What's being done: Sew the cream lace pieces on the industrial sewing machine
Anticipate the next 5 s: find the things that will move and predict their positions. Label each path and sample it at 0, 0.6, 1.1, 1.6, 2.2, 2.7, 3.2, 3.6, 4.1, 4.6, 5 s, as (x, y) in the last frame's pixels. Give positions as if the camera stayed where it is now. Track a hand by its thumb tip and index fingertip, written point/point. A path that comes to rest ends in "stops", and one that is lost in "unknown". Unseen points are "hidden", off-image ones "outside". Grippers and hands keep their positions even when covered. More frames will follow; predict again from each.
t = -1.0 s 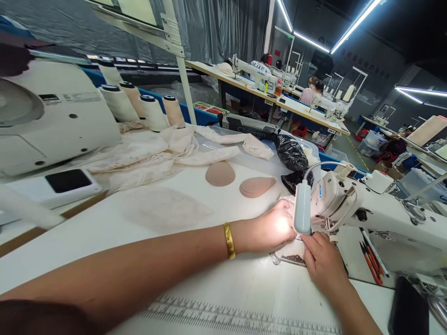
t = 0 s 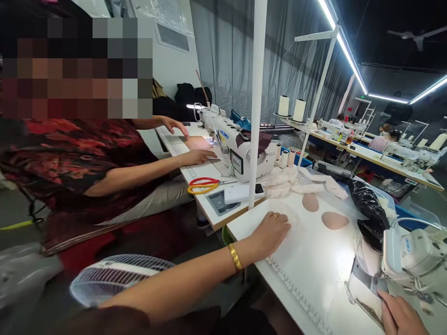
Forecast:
cream lace piece: (283, 214) (331, 315) (330, 300) (327, 293) (332, 305) (326, 310) (341, 247) (334, 244) (332, 246) (331, 246) (335, 240)
tan teardrop pad: (335, 221) (335, 221) (335, 221) (339, 218) (342, 269) (348, 291) (350, 270) hidden hidden hidden hidden
left hand: (287, 236)/(292, 233) (349, 274)/(341, 263) (343, 265)/(327, 264) (335, 220)/(334, 223) (338, 249)/(333, 253) (341, 320)/(363, 296) (337, 275)/(333, 272) (355, 276)/(346, 280) (357, 278)/(350, 284) (361, 282)/(353, 285) (366, 282)/(361, 281)

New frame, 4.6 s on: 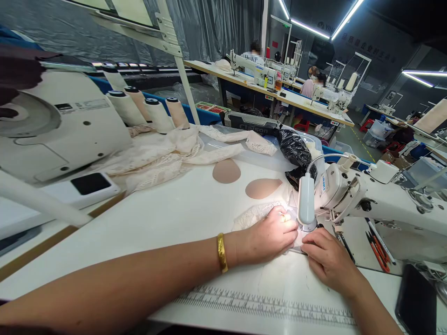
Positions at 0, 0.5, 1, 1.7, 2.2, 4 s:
cream lace piece: (263, 214) (267, 206) (269, 196) (268, 196) (263, 194) (280, 269)
left hand: (293, 237)/(286, 244) (298, 233)/(295, 233) (301, 224)/(299, 225) (295, 218)/(298, 225) (289, 213)/(295, 221) (281, 248)/(283, 243)
right hand: (312, 253)/(300, 254) (313, 245)/(302, 244) (313, 241)/(302, 231) (314, 237)/(304, 231) (311, 236)/(305, 228) (292, 275)/(310, 241)

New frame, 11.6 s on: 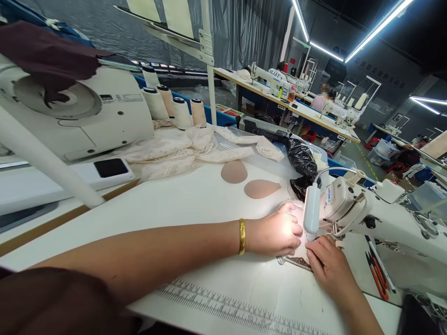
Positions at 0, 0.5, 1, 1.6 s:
cream lace piece: (300, 238) (299, 211) (293, 206) (287, 209)
left hand: (296, 248)/(289, 246) (302, 221)/(298, 226) (289, 191)/(287, 196) (288, 243)/(282, 245)
right hand: (312, 251)/(305, 251) (312, 245)/(307, 238) stops

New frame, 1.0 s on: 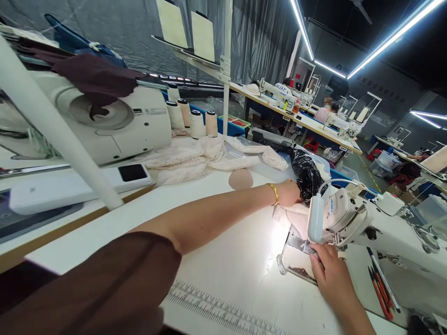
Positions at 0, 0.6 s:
left hand: (293, 201)/(290, 205) (290, 253)/(284, 255)

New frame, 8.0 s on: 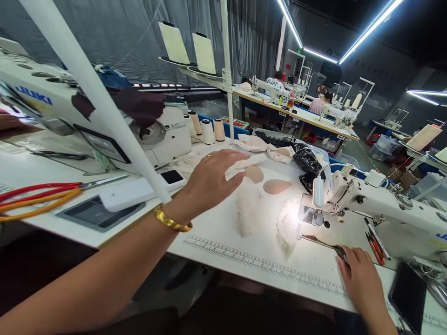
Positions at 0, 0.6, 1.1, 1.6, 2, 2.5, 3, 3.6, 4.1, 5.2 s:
cream lace piece: (288, 229) (285, 242) (280, 246) (282, 246) (281, 248) (273, 260) (290, 219) (283, 207) (282, 207) (291, 198)
tan teardrop pad: (254, 173) (254, 173) (254, 173) (256, 174) (286, 216) (297, 236) (289, 224) hidden hidden hidden
black-handled scissors: (331, 248) (355, 258) stops
left hand: (244, 174)/(251, 165) (281, 255)/(285, 240) (284, 222)/(269, 226) (263, 177)/(259, 181) (281, 208)/(274, 207) (295, 257)/(307, 241) (281, 226)/(276, 228) (297, 227)/(292, 233) (299, 230)/(296, 234) (309, 224)/(310, 224)
right hand: (339, 257)/(341, 248) (291, 225)/(290, 230) (306, 230)/(307, 232) (304, 224)/(305, 224) (317, 220)/(309, 223) (303, 247)/(301, 233) (305, 228)/(294, 228) (316, 236)/(304, 233) (317, 237)/(308, 237) (319, 230)/(311, 224)

